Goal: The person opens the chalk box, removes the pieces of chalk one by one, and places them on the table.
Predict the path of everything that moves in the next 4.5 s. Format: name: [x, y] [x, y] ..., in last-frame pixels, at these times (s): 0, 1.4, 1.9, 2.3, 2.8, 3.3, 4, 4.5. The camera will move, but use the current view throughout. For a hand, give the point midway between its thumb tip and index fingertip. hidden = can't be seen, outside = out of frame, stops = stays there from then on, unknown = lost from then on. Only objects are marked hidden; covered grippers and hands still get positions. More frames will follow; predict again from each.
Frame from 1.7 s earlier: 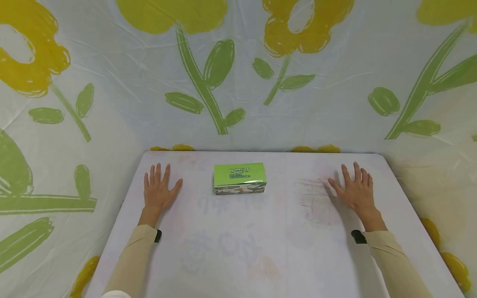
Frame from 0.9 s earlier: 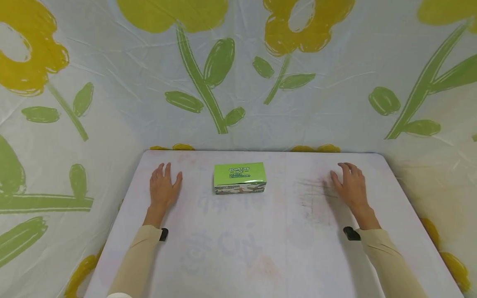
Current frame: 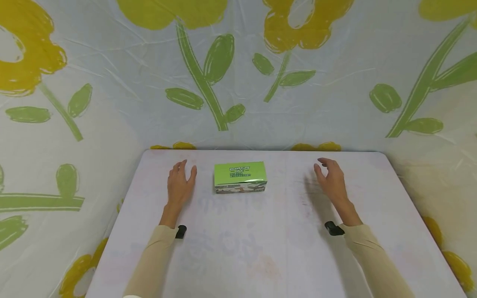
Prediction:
left hand: [199, 164] [219, 159] [223, 161] [223, 164] [226, 167] [228, 173] [231, 181] [230, 184]
right hand: [325, 162] [290, 155] [277, 158] [269, 161] [269, 166] [271, 170] [269, 174] [253, 184]

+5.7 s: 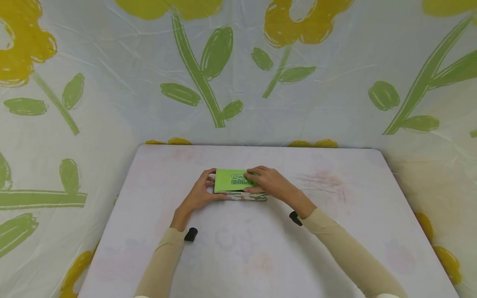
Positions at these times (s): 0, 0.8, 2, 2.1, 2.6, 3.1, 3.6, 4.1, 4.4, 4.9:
right hand: [253, 184] [258, 176] [278, 170] [278, 169] [276, 163] [274, 158] [273, 159] [272, 163] stops

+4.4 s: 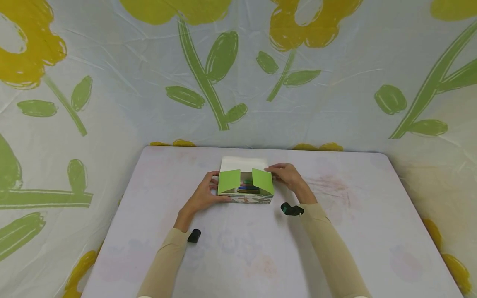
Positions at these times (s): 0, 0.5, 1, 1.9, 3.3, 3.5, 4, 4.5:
left hand: [233, 186] [233, 186] [234, 185] [234, 187] [225, 189] [223, 192] stops
right hand: [276, 169] [276, 169] [279, 166] [273, 188] [287, 191] [287, 189] [286, 192] [284, 195]

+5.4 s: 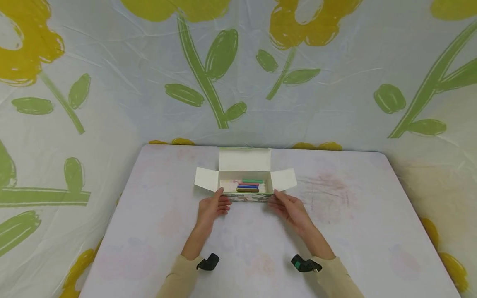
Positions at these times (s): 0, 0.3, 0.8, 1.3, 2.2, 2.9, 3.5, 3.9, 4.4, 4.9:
brown chalk stick: [248, 190] [248, 190] [248, 190] [248, 190] [247, 188] [248, 187] [262, 173] [275, 168] [297, 164] [307, 173]
right hand: [280, 194] [274, 195] [269, 180] [256, 181] [252, 190] [254, 188] [270, 168] [285, 162] [306, 159] [315, 169]

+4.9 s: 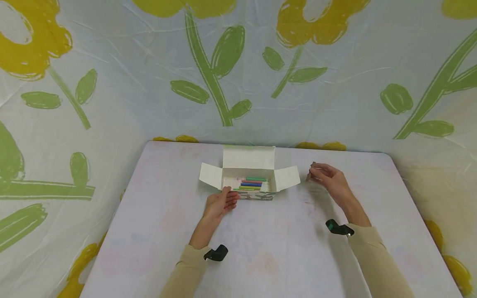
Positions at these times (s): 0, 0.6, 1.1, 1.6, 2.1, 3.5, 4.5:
brown chalk stick: [311, 172] [311, 183] stops
right hand: [319, 168] [319, 180] [318, 180] [320, 170] [312, 161] [259, 180] [255, 186]

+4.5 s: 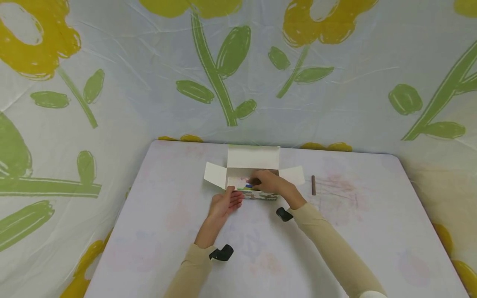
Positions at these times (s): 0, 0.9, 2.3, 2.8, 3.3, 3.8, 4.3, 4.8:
blue chalk stick: [252, 185] [254, 182] [294, 166] [313, 167] [323, 177] [322, 187] stops
right hand: [259, 186] [261, 184] [302, 162] [323, 162] [333, 173] [331, 181] [329, 183] [329, 173]

